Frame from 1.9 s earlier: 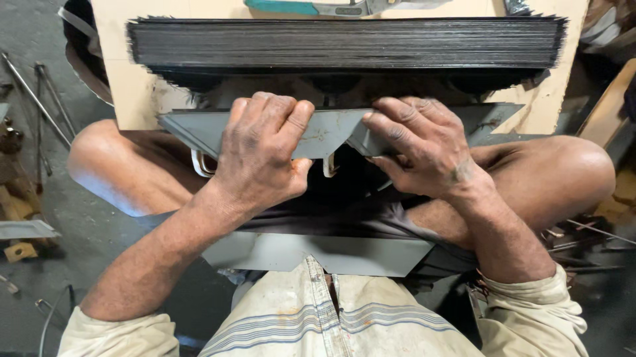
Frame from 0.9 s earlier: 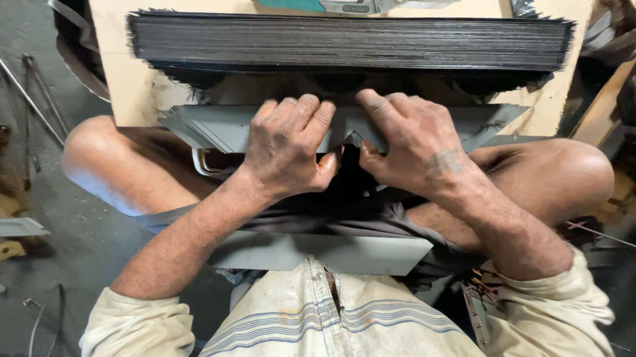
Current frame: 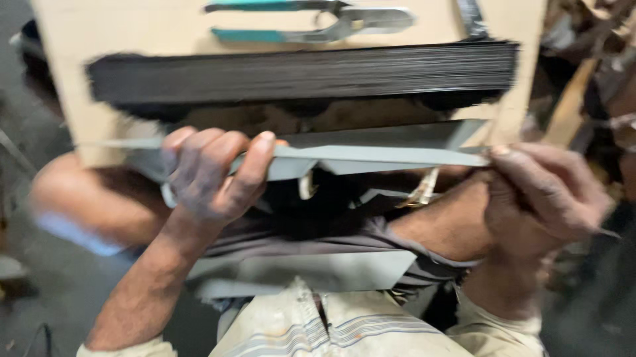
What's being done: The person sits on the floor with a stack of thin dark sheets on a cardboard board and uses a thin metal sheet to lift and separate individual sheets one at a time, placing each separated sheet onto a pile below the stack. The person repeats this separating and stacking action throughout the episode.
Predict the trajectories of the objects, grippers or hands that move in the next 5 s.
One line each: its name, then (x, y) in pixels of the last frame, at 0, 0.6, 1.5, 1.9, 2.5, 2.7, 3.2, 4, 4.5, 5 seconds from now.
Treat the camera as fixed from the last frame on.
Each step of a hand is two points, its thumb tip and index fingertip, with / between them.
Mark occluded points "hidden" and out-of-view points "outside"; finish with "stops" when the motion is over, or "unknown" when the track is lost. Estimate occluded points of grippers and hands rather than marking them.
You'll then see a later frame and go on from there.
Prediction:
grey notched metal sheet: (298, 157) (307, 111) (333, 82) (333, 83) (352, 86) (355, 87) (323, 108) (318, 114) stops
left hand: (267, 145)/(270, 138) (395, 133)/(416, 107) (423, 106)/(442, 80) (429, 107)/(447, 81) (458, 117)/(479, 86) (455, 118)/(472, 90) (436, 106)/(456, 84) (267, 98)/(273, 89) (267, 104)/(268, 101) (259, 107)/(267, 113)
right hand: (499, 146)/(506, 136) (470, 143)/(492, 129) (468, 132)/(480, 125) (467, 133)/(484, 119) (472, 126)/(477, 120) (471, 124)/(478, 118) (524, 126)/(543, 122) (487, 123)/(490, 119) (480, 126)/(483, 118) (481, 125)/(475, 115)

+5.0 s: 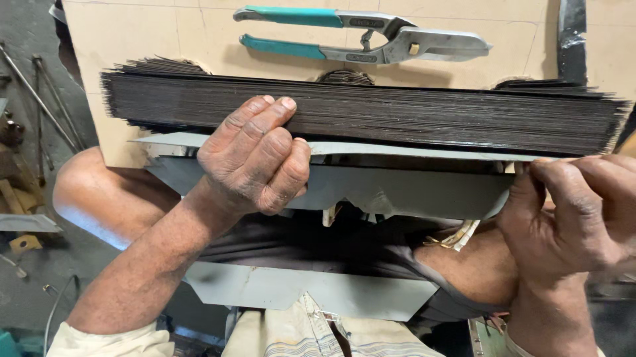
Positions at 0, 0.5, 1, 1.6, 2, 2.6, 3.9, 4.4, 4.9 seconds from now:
grey notched metal sheet: (343, 185) (343, 185) (343, 185) (343, 185) (343, 185) (343, 185) (353, 190) (315, 173) (274, 160)
left hand: (287, 137)/(295, 145) (301, 146)/(301, 142) (300, 123)/(316, 128) (276, 144)/(293, 140) (260, 144)/(276, 141) (299, 176)/(289, 162) (319, 217)/(324, 173) (167, 186)/(143, 174) (169, 177)/(101, 121)
right hand: (544, 179)/(541, 169) (529, 168)/(537, 165) (528, 170)/(533, 166) (522, 167)/(521, 160) (515, 170)/(507, 167) (415, 196)/(418, 187) (371, 212)/(379, 178) (377, 177)/(362, 157) (233, 144)/(214, 129)

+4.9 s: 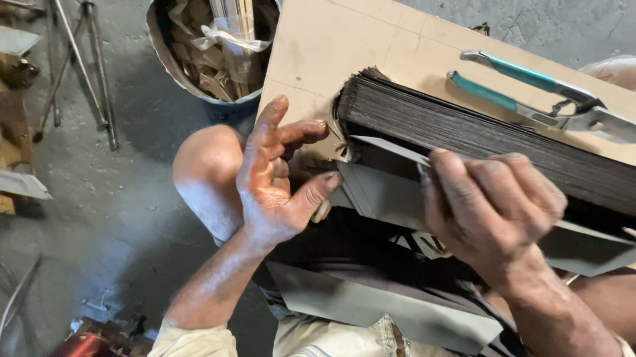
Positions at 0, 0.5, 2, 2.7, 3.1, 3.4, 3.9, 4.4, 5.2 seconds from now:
grey notched metal sheet: (507, 198) (482, 212) (487, 170) (479, 171) (479, 177) (470, 175) (470, 178) (478, 183) (466, 176)
left hand: (340, 184)/(291, 113) (356, 153)/(297, 80) (348, 156)/(326, 131) (342, 156)/(323, 122) (324, 140)/(318, 109) (322, 127)/(314, 108) (315, 128)/(296, 108) (333, 136)/(299, 116) (338, 154)/(355, 143)
right hand: (433, 169)/(436, 154) (430, 194)/(421, 181) (423, 154)/(422, 132) (402, 152)/(392, 125) (503, 194)/(520, 175) (572, 221)/(579, 214) (559, 209)/(590, 209) (548, 214)/(573, 209) (588, 219)/(611, 217)

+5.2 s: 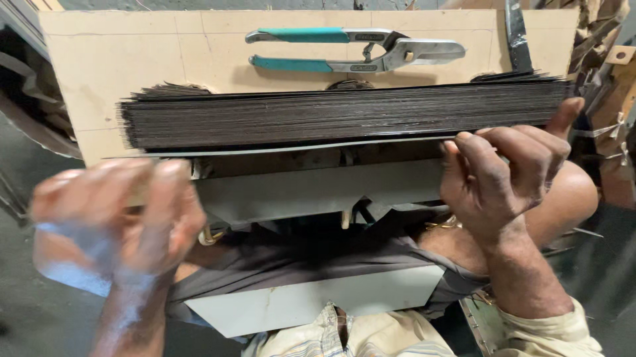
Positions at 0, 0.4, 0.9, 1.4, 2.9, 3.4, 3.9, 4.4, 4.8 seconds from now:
grey notched metal sheet: (338, 186) (338, 186) (338, 186) (353, 174) (326, 165) (335, 180) (347, 157) (381, 150) (380, 147)
left hand: (179, 177)/(173, 164) (212, 171)/(215, 157) (221, 166)/(218, 157) (348, 224)/(326, 176) (454, 158)/(476, 138) (451, 181)/(462, 167) (478, 155)/(489, 139) (512, 157)/(530, 129) (508, 146)/(530, 125)
right hand: (448, 145)/(457, 137) (462, 150)/(454, 140) (469, 145)/(457, 141) (381, 203)/(388, 172) (512, 157)/(542, 153) (489, 151)/(513, 146) (489, 152)/(513, 148) (492, 152)/(506, 142) (489, 153)/(504, 144)

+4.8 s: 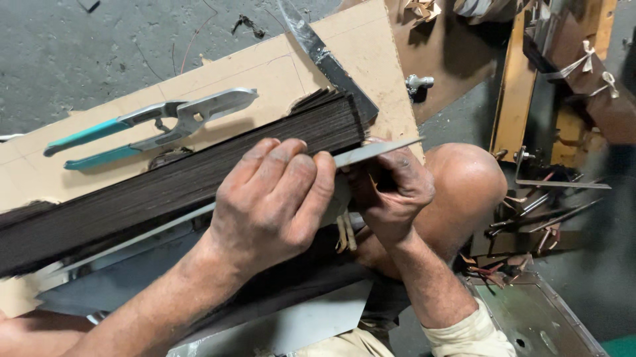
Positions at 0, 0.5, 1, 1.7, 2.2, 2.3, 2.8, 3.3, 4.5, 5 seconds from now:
grey notched metal sheet: (199, 212) (202, 212) (172, 218) (208, 206) (204, 200) hidden hidden hidden hidden hidden
grey notched metal sheet: (164, 258) (164, 258) (164, 258) (164, 258) (164, 258) (164, 258) (164, 258) (164, 258) (188, 279) (158, 269)
left hand: (317, 179)/(323, 154) (154, 235)/(147, 227) (124, 239)/(115, 238) (129, 233)/(114, 233) (133, 234)/(133, 232) (131, 236)/(132, 233) (122, 242)/(113, 236) (117, 237)/(111, 232) (175, 299)/(126, 281) (26, 321)/outside
right hand: (358, 167)/(368, 154) (385, 166)/(391, 166) (381, 148)/(365, 148) (387, 150)/(379, 151) (353, 158)/(335, 162) (352, 159)/(334, 163) (310, 174)/(288, 165) (294, 163)/(277, 166) (234, 283)/(201, 258) (224, 226)/(202, 233)

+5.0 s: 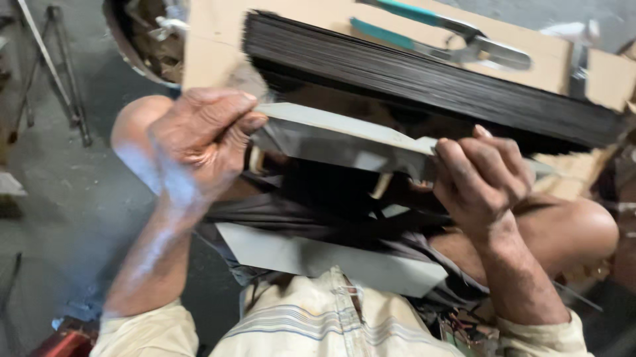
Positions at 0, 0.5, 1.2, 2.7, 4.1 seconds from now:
grey notched metal sheet: (402, 144) (366, 126) (390, 147) (350, 78) (393, 114)
left hand: (265, 115)/(253, 95) (272, 126)/(223, 70) (275, 101)/(210, 36) (270, 96)/(244, 71) (232, 72)/(217, 64)
right hand: (445, 147)/(443, 140) (330, 116)/(320, 96) (342, 145)/(331, 135) (315, 81)/(305, 61) (475, 152)/(487, 139)

